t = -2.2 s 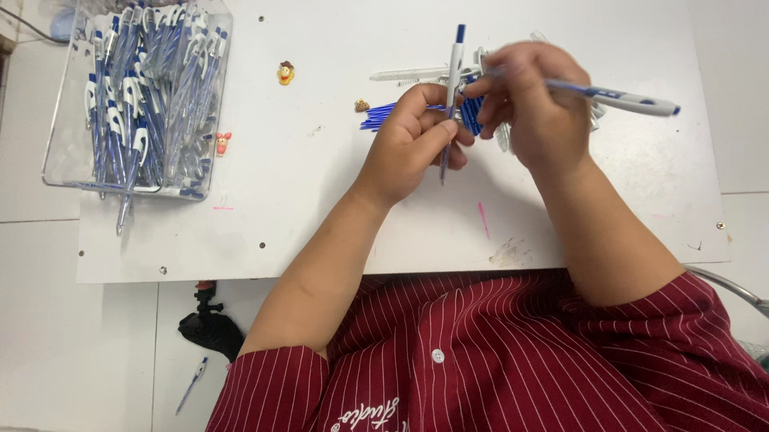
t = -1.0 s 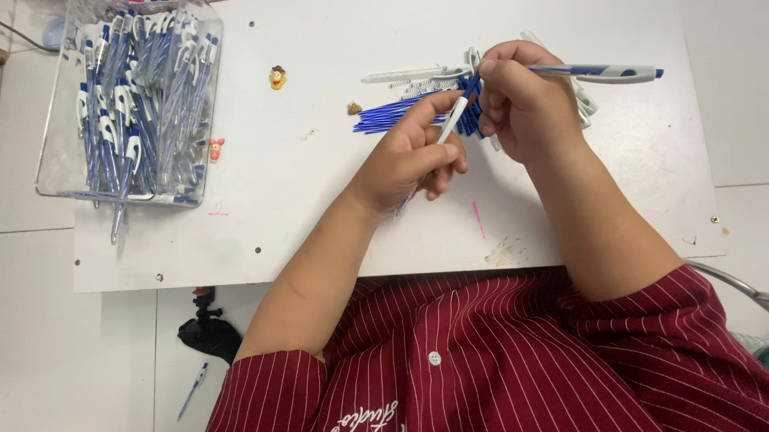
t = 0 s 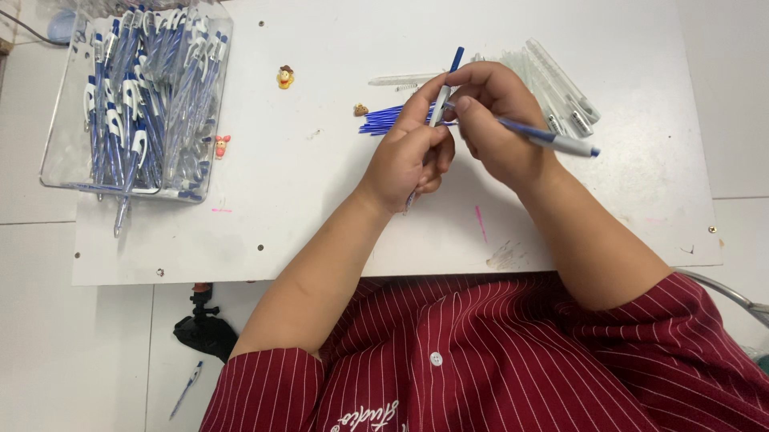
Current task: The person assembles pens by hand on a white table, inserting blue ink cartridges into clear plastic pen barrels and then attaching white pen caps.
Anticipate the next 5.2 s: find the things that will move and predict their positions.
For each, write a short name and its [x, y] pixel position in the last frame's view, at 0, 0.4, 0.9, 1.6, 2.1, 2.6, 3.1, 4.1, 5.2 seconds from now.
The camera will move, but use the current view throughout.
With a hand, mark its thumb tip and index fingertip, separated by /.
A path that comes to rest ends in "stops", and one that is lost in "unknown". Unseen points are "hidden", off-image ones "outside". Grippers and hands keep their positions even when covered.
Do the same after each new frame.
blue and white click pen: [523, 130] [560, 109] [539, 87] [467, 174] [613, 98] [616, 60] [560, 79] [470, 119] [534, 91]
clear pen barrel with white clip: [425, 148] [426, 147] [422, 145] [423, 129] [527, 62] [577, 77] hidden hidden hidden
blue pen plunger: [455, 61] [461, 66] [499, 103] hidden hidden hidden hidden hidden hidden
blue ink cartridge: hidden hidden hidden hidden [470, 121] [428, 101] [414, 99] [411, 104] hidden
left hand: [439, 130]/[450, 74] [447, 139]/[456, 73] [433, 107]/[448, 92] [392, 84]/[393, 91] [462, 134]/[472, 142] [424, 110]/[428, 116] [403, 108]/[406, 122] [401, 122]/[407, 107] [127, 101]/[117, 99]
right hand: [464, 103]/[450, 83] [512, 52]/[479, 56] [493, 64]/[504, 63] [422, 146]/[421, 112] [555, 26]/[539, 46] [568, 27]/[575, 35] [533, 75]/[553, 84] [454, 82]/[455, 84] [527, 50]/[523, 51]

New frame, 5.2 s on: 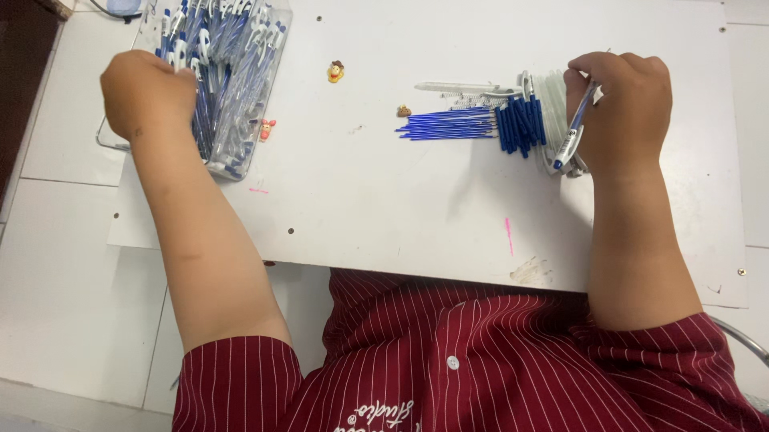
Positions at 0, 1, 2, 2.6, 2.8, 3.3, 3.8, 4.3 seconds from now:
blue and white click pen: [579, 114] [590, 145] [585, 145] [653, 123] [628, 126] [670, 110] [601, 136] [596, 135]
clear pen barrel with white clip: hidden [468, 98] [498, 114] [500, 113] [502, 145] [483, 152] [481, 141] [484, 145]
blue pen plunger: hidden [501, 10] [534, 44] [540, 47] [544, 56] [554, 78] [530, 62] [529, 64]
left hand: [183, 75]/[174, 72] [465, 72]/[499, 68] [502, 114]/[526, 86] [499, 119]/[524, 104] [506, 147]/[536, 98] [490, 151]/[538, 89] [484, 142]/[521, 71] [484, 144]/[518, 71]
right hand: [578, 74]/[574, 74] [530, 100]/[512, 90] [518, 107]/[521, 99] [568, 80]/[552, 80] [565, 76]/[540, 75] [641, 44]/[563, 50] [521, 112]/[536, 102] [517, 107]/[525, 102]

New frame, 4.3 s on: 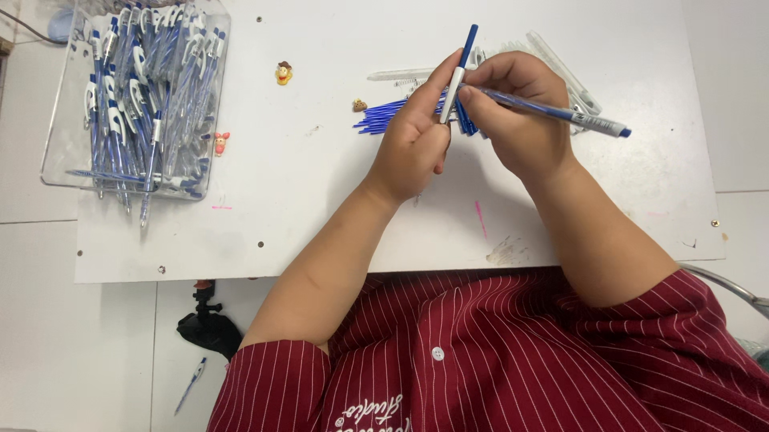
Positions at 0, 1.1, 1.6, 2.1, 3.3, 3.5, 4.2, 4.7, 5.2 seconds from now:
blue and white click pen: [547, 109] [515, 93] [543, 126] [666, 76] [482, 130] [490, 112] [476, 101] [590, 85] [582, 86]
clear pen barrel with white clip: [437, 134] [434, 115] [474, 74] [549, 46] hidden hidden hidden hidden hidden
blue ink cartridge: hidden hidden hidden [476, 93] [422, 92] [410, 98] hidden hidden hidden
left hand: [437, 134]/[459, 55] [434, 114]/[413, 55] [415, 75]/[422, 84] [454, 106]/[461, 112] [407, 92]/[416, 92] [385, 95]/[393, 97] [303, 54]/[310, 46] [167, 157]/[150, 157] outside/[53, 43]
right hand: [464, 91]/[472, 85] [477, 74]/[494, 63] [489, 66]/[483, 65] outside/[597, 1] [464, 85]/[452, 86] [486, 73]/[474, 82] [478, 60]/[463, 54] [572, 53]/[574, 43] [555, 29]/[560, 7]

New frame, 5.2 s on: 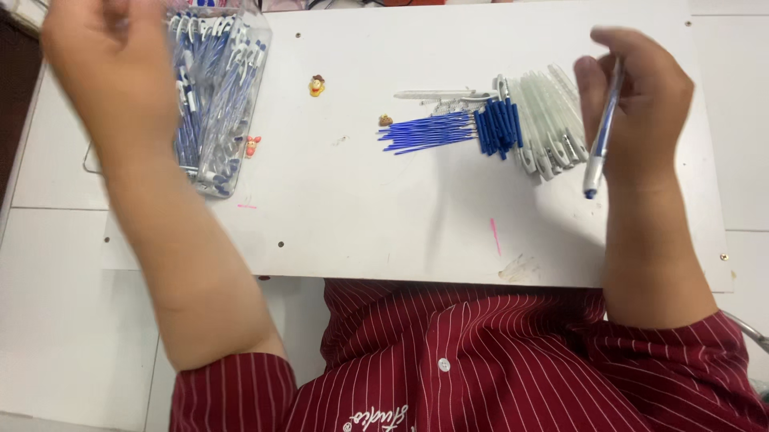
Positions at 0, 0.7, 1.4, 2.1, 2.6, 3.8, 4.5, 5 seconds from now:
blue and white click pen: [608, 114] [526, 157] [570, 138] [568, 133] [612, 120] [609, 111] [565, 131] [588, 111]
clear pen barrel with white clip: hidden [447, 84] [465, 115] [476, 117] [481, 127] [448, 140] [461, 145] [474, 155]
blue pen plunger: hidden [392, 25] [490, 42] [501, 47] [516, 57] [503, 68] [503, 76] [522, 83]
left hand: outside/[127, 37] [446, 78]/[451, 58] [465, 97]/[497, 88] [480, 115]/[507, 80] [481, 127]/[505, 89] [459, 132]/[497, 84] [464, 141]/[499, 85] [478, 151]/[516, 97]
right hand: [585, 59]/[592, 39] [473, 117]/[473, 116] [504, 112]/[510, 96] [497, 112]/[496, 103] [559, 64]/[530, 67] [545, 78]/[521, 61] [500, 111]/[505, 108] [533, 71]/[516, 76]

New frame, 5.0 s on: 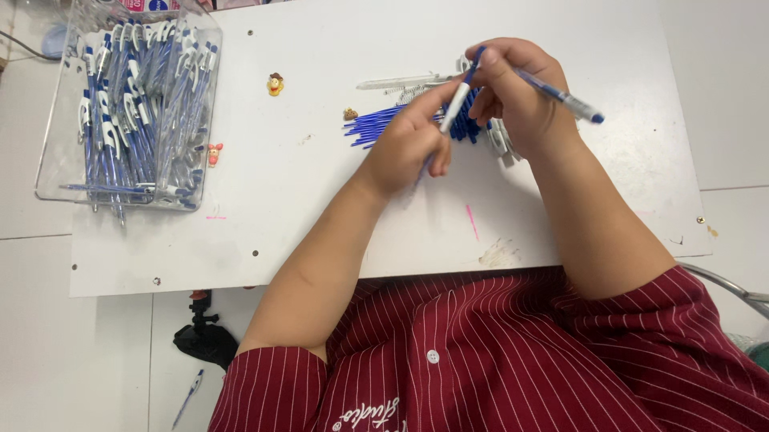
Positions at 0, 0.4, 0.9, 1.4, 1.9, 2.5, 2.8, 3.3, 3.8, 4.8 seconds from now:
blue and white click pen: [543, 88] [565, 63] [595, 47] [500, 97] [448, 165] [603, 80] [603, 85] [655, 74] [667, 62] [524, 81]
clear pen barrel with white clip: [435, 144] [433, 145] [430, 143] [424, 134] [402, 110] [533, 37] [518, 62] [561, 37] [584, 27] [523, 84]
blue pen plunger: [473, 65] [484, 68] [519, 51] hidden hidden hidden hidden hidden hidden hidden
blue ink cartridge: hidden hidden hidden hidden hidden [445, 76] [476, 121] [488, 98] [384, 98] [394, 114]
left hand: [437, 140]/[471, 80] [431, 140]/[469, 83] [427, 137]/[467, 82] [421, 127]/[439, 71] [393, 99]/[373, 52] [408, 86]/[417, 87] [462, 139]/[480, 131] [439, 138]/[454, 131] [341, 107]/[359, 98] [365, 125]/[373, 118]
right hand: [482, 51]/[468, 58] [505, 39]/[499, 52] [542, 20]/[539, 31] [477, 71]/[479, 60] [411, 135]/[407, 120] [571, 12]/[548, 23] [549, 17]/[529, 29] outside/[592, 19] outside/[618, 10] [502, 63]/[512, 65]

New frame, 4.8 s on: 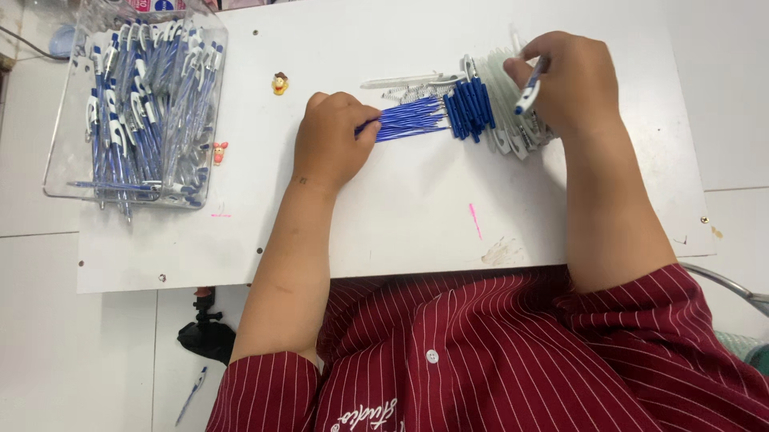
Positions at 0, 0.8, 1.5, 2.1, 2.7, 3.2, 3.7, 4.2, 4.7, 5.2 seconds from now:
blue and white click pen: [533, 82] [525, 87] [538, 72] [527, 100] [556, 122] [528, 124] [529, 127] [550, 98] [578, 74] [530, 111]
blue and white pen with clear barrel: hidden hidden hidden [309, 70] [435, 111] [439, 105] [441, 105] [440, 140] [426, 140] [422, 134]
left hand: [373, 123]/[381, 116] [138, 127]/[118, 144] [145, 146]/[137, 147] [303, 72]/[307, 57] [435, 106]/[448, 80] [440, 110]/[451, 83] [445, 113]/[450, 80] [450, 137]/[466, 82] [434, 144]/[467, 88] [429, 132]/[452, 76]
right hand: [512, 63]/[522, 65] [514, 61]/[525, 51] [528, 51]/[538, 41] [492, 58]/[487, 54] [484, 95]/[474, 77] [459, 106]/[457, 91] [459, 105]/[458, 93] [495, 64]/[474, 62] [541, 26]/[489, 44] [464, 105]/[456, 88]

